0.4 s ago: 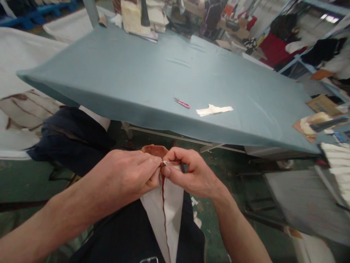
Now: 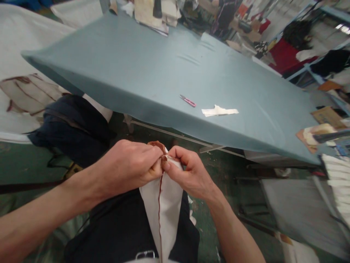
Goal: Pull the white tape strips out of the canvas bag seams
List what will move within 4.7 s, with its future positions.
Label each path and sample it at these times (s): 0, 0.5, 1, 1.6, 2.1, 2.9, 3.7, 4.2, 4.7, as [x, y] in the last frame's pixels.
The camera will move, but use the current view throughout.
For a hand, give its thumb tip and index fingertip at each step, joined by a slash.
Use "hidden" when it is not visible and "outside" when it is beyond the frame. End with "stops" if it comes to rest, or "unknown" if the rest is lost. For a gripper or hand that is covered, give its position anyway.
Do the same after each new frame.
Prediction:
white canvas bag with brown lining: [161, 201] [165, 200] [168, 207] [162, 211] [164, 205] [175, 203] [180, 149] [181, 132] [191, 134]
left hand: [155, 158]/[151, 170] [160, 168]/[150, 185] [160, 178]/[151, 194] [147, 176]/[135, 187] [153, 168]/[142, 181] [167, 166]/[152, 184] unknown
right hand: [157, 167]/[171, 169] [155, 181]/[175, 180] [158, 192]/[176, 189] [153, 182]/[169, 180] [151, 181]/[168, 175] [158, 192]/[178, 180] [208, 121]/[208, 123] [204, 109]/[203, 112] [209, 107]/[208, 113]

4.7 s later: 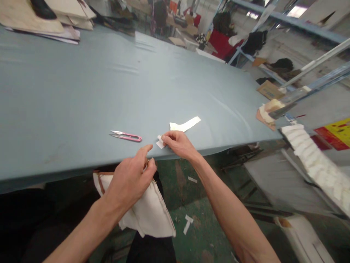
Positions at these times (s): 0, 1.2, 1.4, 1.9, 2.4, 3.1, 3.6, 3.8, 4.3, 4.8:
white canvas bag with brown lining: [141, 208] [151, 198] [152, 199] [154, 204] outside hidden hidden hidden outside hidden
white tape strip: [179, 129] [227, 125] [234, 124] [203, 144] outside outside outside outside outside hidden
left hand: [152, 159]/[152, 147] [159, 154]/[156, 143] [159, 153]/[156, 143] [167, 192]/[166, 193] outside unknown

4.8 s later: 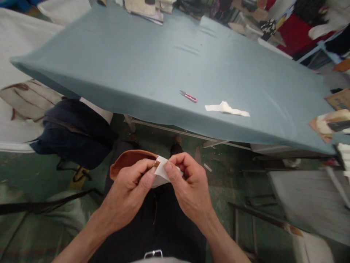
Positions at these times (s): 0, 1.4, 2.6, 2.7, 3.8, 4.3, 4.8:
white canvas bag with brown lining: [143, 168] [145, 181] [150, 187] [152, 188] [144, 179] [145, 199] [151, 199]
white tape strip: [162, 169] [155, 169] [156, 183] [158, 183] [163, 187] [165, 228] [154, 225]
left hand: [155, 168]/[163, 173] [148, 167]/[155, 175] [146, 174]/[145, 189] [146, 173]/[145, 186] [146, 157]/[144, 168] [147, 168]/[144, 186] [151, 171]/[136, 186]
right hand: [163, 163]/[166, 171] [156, 163]/[156, 170] [149, 164]/[154, 178] [150, 162]/[153, 178] [176, 205]/[174, 223] [138, 211]/[149, 153] [139, 187]/[173, 177]

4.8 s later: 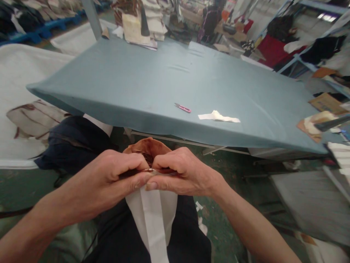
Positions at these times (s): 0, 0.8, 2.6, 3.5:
white tape strip: [154, 219] [168, 213] [160, 223] [156, 213]
left hand: [149, 173]/[137, 189] [156, 173]/[152, 189] unknown
right hand: [140, 185]/[169, 178] [158, 175]/[172, 182] [164, 190]/[164, 194] [159, 191]/[167, 205]

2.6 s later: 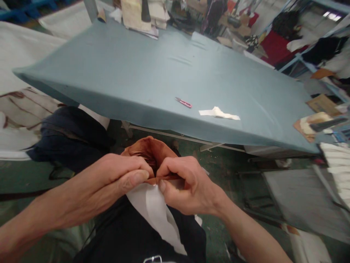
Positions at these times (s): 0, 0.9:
white tape strip: [161, 218] [157, 207]
right hand: [166, 185]/[165, 189] [161, 186]/[168, 200]

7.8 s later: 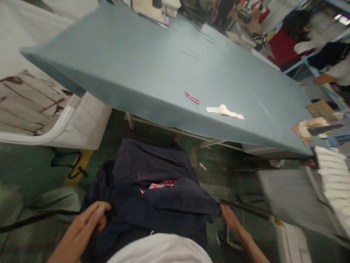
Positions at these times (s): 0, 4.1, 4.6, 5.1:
dark navy work jacket: [153, 208] hidden [34, 183] outside

